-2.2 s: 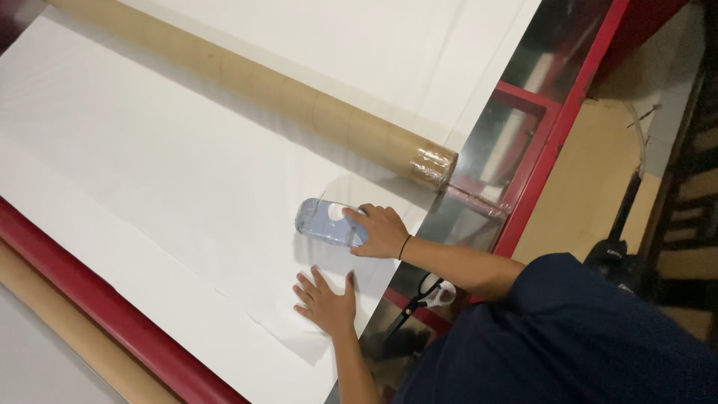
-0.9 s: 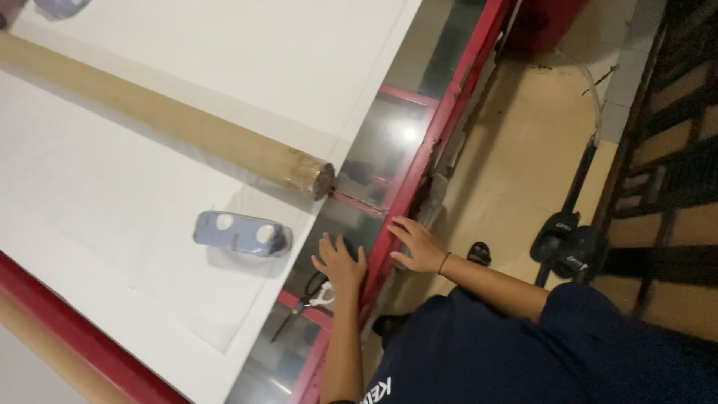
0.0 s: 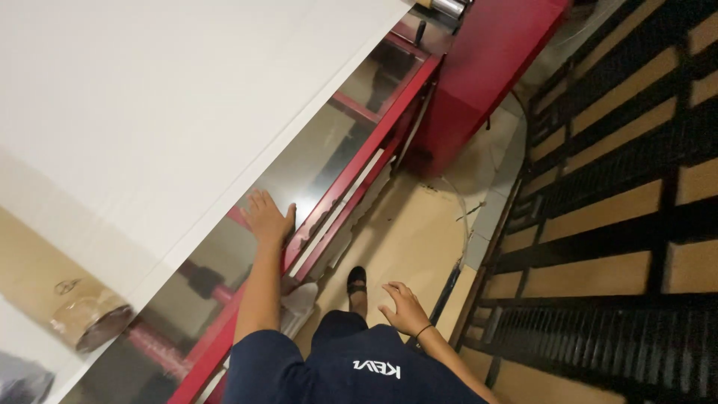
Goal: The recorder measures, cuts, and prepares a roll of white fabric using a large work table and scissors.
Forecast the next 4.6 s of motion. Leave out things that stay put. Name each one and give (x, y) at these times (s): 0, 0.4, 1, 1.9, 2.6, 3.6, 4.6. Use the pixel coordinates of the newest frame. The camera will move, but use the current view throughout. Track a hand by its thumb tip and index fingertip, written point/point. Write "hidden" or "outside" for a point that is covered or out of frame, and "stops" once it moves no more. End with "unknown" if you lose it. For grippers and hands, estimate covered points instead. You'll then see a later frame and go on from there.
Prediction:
left hand: (295, 207)/(264, 191) (287, 187)/(252, 178) (283, 199)/(248, 192) (287, 186)/(256, 187) (305, 171)/(283, 169) (315, 243)/(304, 239) (139, 306)/(118, 320)
right hand: (380, 308)/(383, 285) (395, 278)/(397, 261) (380, 253)/(371, 236) (474, 246)/(472, 239) (422, 207)/(413, 194) (296, 263)/(282, 249) (290, 304)/(288, 298)

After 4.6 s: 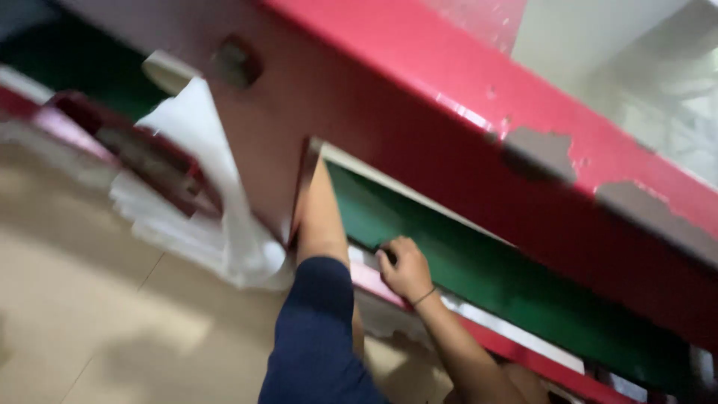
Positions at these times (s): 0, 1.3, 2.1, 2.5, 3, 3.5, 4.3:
loosely rolled cream paper: (376, 175) (389, 96) (447, 135) (451, 150) (470, 230) (505, 232) hidden
left hand: (396, 52)/(379, 25) (388, 141)/(391, 119) (391, 163)/(403, 132) (381, 137)/(381, 103) (437, 146)/(438, 136) (487, 249)/(512, 223) outside
right hand: (381, 255)/(386, 250) (362, 87)/(361, 52) (455, 171)/(494, 176) (454, 185)/(476, 163) (426, 189)/(443, 186) (482, 207)/(478, 212) outside

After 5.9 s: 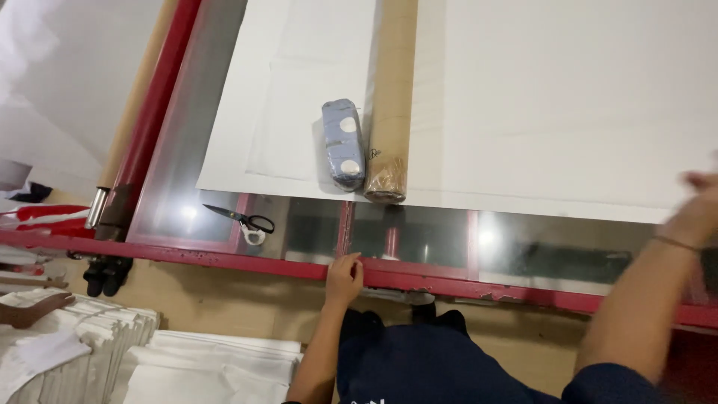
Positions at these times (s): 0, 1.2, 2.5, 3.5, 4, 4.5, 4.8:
blue polka-dot wrapped block weight: (343, 143) (343, 143) (454, 171) (436, 165) (450, 184) (465, 191) (455, 160)
left hand: (359, 265)/(360, 255) (360, 166)/(346, 144) (419, 178)/(415, 149) (439, 195)/(430, 157) (444, 196)/(433, 157) (440, 192)/(429, 159) (430, 156)/(425, 134)
right hand: (605, 174)/(634, 157) (483, 253)/(506, 239) (459, 181)/(488, 159) (452, 179)/(474, 140) (452, 182)/(468, 175) (459, 178)/(477, 174) (452, 175)/(483, 143)

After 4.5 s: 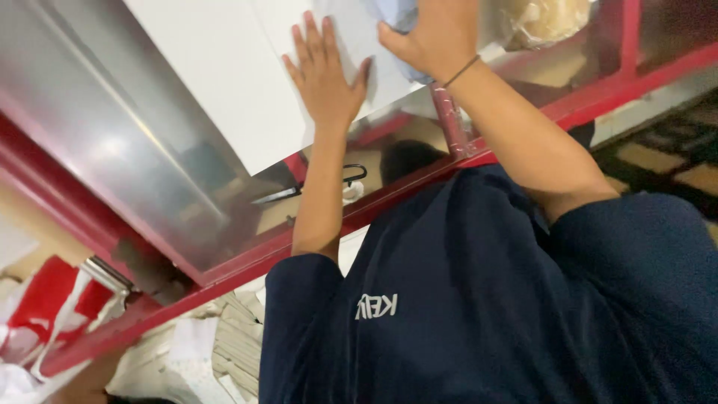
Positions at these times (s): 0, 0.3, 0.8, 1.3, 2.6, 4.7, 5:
blue polka-dot wrapped block weight: (402, 20) outside outside outside outside stops
left hand: (367, 56)/(320, 16) (318, 3)/outside (373, 48)/outside (372, 43)/outside (513, 76)/(510, 46) outside outside
right hand: (383, 26)/outside (368, 38)/outside (379, 13)/outside outside (530, 64)/(531, 19) unknown

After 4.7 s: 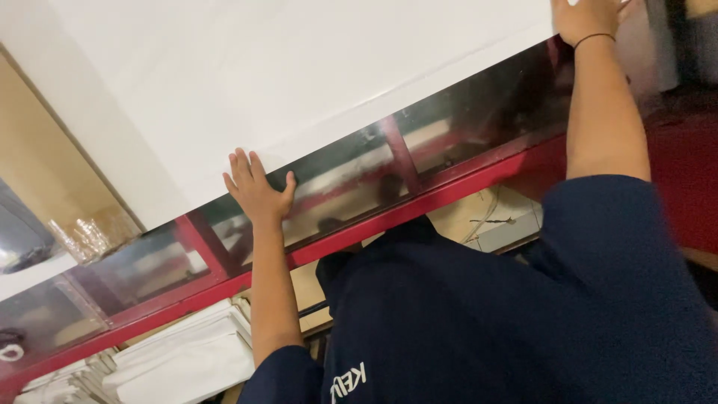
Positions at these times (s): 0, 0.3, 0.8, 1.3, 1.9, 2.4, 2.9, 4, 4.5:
left hand: (290, 174)/(252, 151) (295, 174)/(259, 155) (307, 167)/(287, 144) (297, 209)/(267, 180) (285, 240)/(268, 214) (181, 237)/(151, 220) (193, 236)/(168, 218) (200, 251)/(183, 232) (201, 256)/(185, 236)

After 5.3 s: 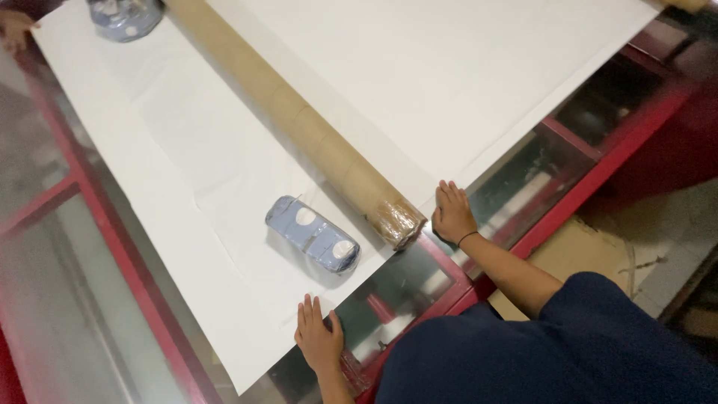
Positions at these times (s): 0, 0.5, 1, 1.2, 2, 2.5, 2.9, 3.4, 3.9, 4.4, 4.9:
large white fabric sheet: (337, 90) (337, 90) (337, 90) (337, 90) (337, 90) (337, 90) (337, 90) (337, 90) (337, 90) (368, 187) (304, 257)
left hand: (333, 313)/(317, 298) (330, 313)/(316, 299) (330, 315)/(316, 300) (331, 317)/(316, 302) (331, 317)/(317, 303) (331, 319)/(317, 304) (325, 322)/(297, 317) (319, 323)/(281, 333) (314, 321)/(276, 335) (280, 362)/(254, 389) (248, 373)/(253, 386)
right hand: (437, 209)/(438, 188) (438, 212)/(442, 188) (437, 211)/(441, 188) (436, 210)/(439, 187) (431, 215)/(431, 189) (433, 215)/(430, 191) (432, 215)/(429, 191) (429, 226)/(440, 194) (422, 225)/(434, 193) (420, 233)/(431, 204) (403, 236)/(411, 208)

